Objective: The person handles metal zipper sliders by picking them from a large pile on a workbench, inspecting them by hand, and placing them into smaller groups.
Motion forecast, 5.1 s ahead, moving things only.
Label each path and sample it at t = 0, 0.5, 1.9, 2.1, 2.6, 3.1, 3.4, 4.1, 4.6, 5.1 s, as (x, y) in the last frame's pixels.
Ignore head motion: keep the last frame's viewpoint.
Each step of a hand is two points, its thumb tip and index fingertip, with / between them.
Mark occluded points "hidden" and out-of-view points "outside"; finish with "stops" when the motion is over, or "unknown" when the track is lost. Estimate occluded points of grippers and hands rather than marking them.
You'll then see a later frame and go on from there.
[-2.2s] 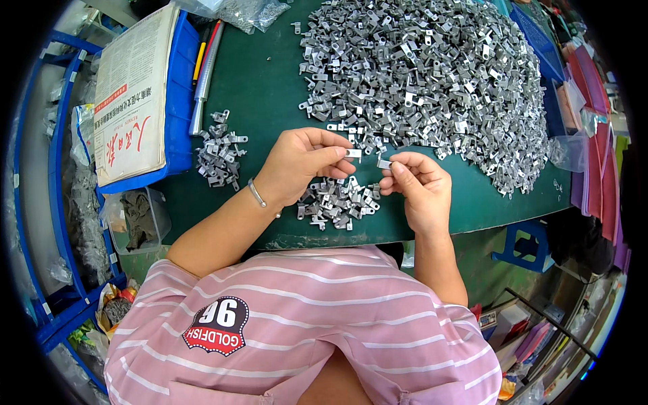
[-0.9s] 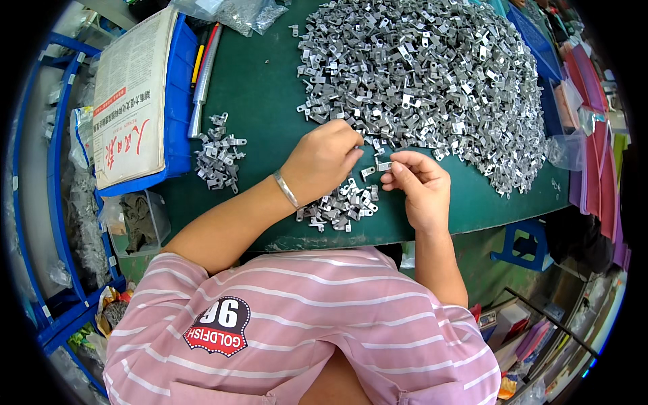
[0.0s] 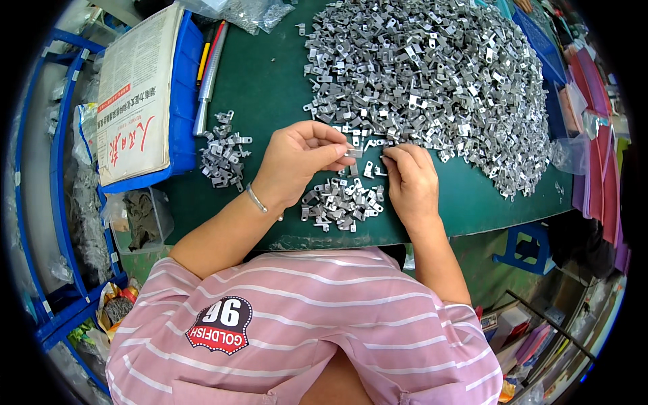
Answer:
small silver metal slider piece: (386, 151) (388, 165) (371, 171) (371, 178) hidden hidden hidden hidden hidden hidden
small silver metal slider piece: hidden hidden hidden hidden hidden hidden hidden hidden (396, 156) (395, 170)
left hand: (339, 145)/(341, 139) (218, 131)/(225, 124) (229, 130)/(235, 121) (319, 169)/(320, 155) (344, 198)/(347, 192) (346, 137)/(348, 126) (347, 150)/(353, 143) (346, 193)/(354, 188) (371, 142)/(366, 135) (367, 147)/(368, 134)
right hand: (390, 160)/(390, 152) (404, 159)/(391, 158) (379, 163)/(374, 157) (375, 173)/(370, 165) (370, 144)/(361, 132) (382, 164)/(376, 154) (387, 168)/(384, 157) (395, 158)/(389, 145) (399, 165)/(403, 156) (404, 173)/(405, 163)

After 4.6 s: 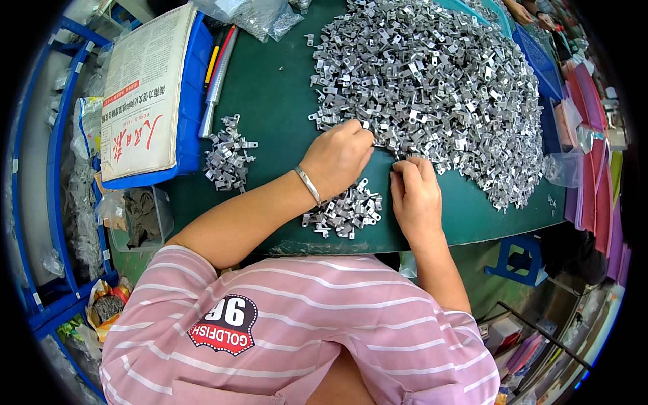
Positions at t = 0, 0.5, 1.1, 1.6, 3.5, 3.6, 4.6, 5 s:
small silver metal slider piece: (394, 167) (392, 180) hidden hidden hidden hidden hidden hidden
small silver metal slider piece: hidden hidden (409, 165) (402, 185) hidden hidden hidden hidden
left hand: (370, 153)/(366, 145) (366, 157)/(368, 145) (364, 153)/(367, 143) (361, 156)/(363, 148) (357, 176)/(360, 160) (356, 176)/(359, 161) (351, 146)/(359, 131) (347, 154)/(351, 148)
right hand: (396, 176)/(400, 167) (401, 183)/(402, 174) (414, 169)/(417, 165) (409, 185)/(411, 182) (400, 189)/(409, 190) (398, 189)/(406, 191) (421, 173)/(422, 168) (418, 177)/(419, 172)

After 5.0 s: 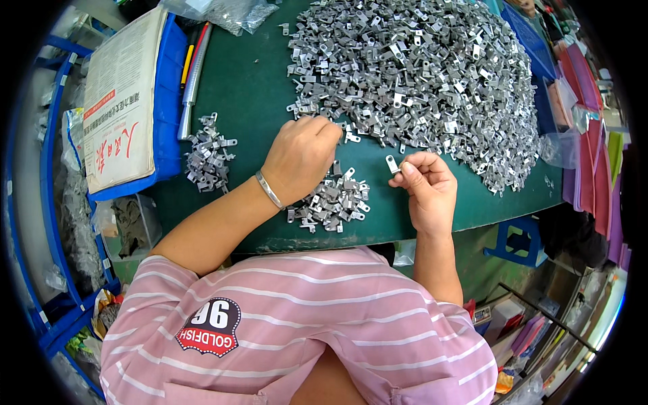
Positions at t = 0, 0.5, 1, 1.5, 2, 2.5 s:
small silver metal slider piece: (392, 164) (381, 168) (338, 167) stops
small silver metal slider piece: hidden (340, 171) (303, 168) hidden hidden hidden
small silver metal slider piece: hidden hidden hidden hidden (352, 157) (326, 174)
left hand: (331, 144)/(334, 137) (328, 176)/(333, 164) (303, 177)/(303, 158) (208, 142)/(207, 131) (301, 152)/(308, 133) (321, 180)/(323, 171)
right hand: (407, 164)/(408, 158) (395, 168)/(397, 162) (357, 152)/(350, 139) (356, 146)/(359, 142) (358, 148)/(354, 145) (354, 156)/(349, 144)

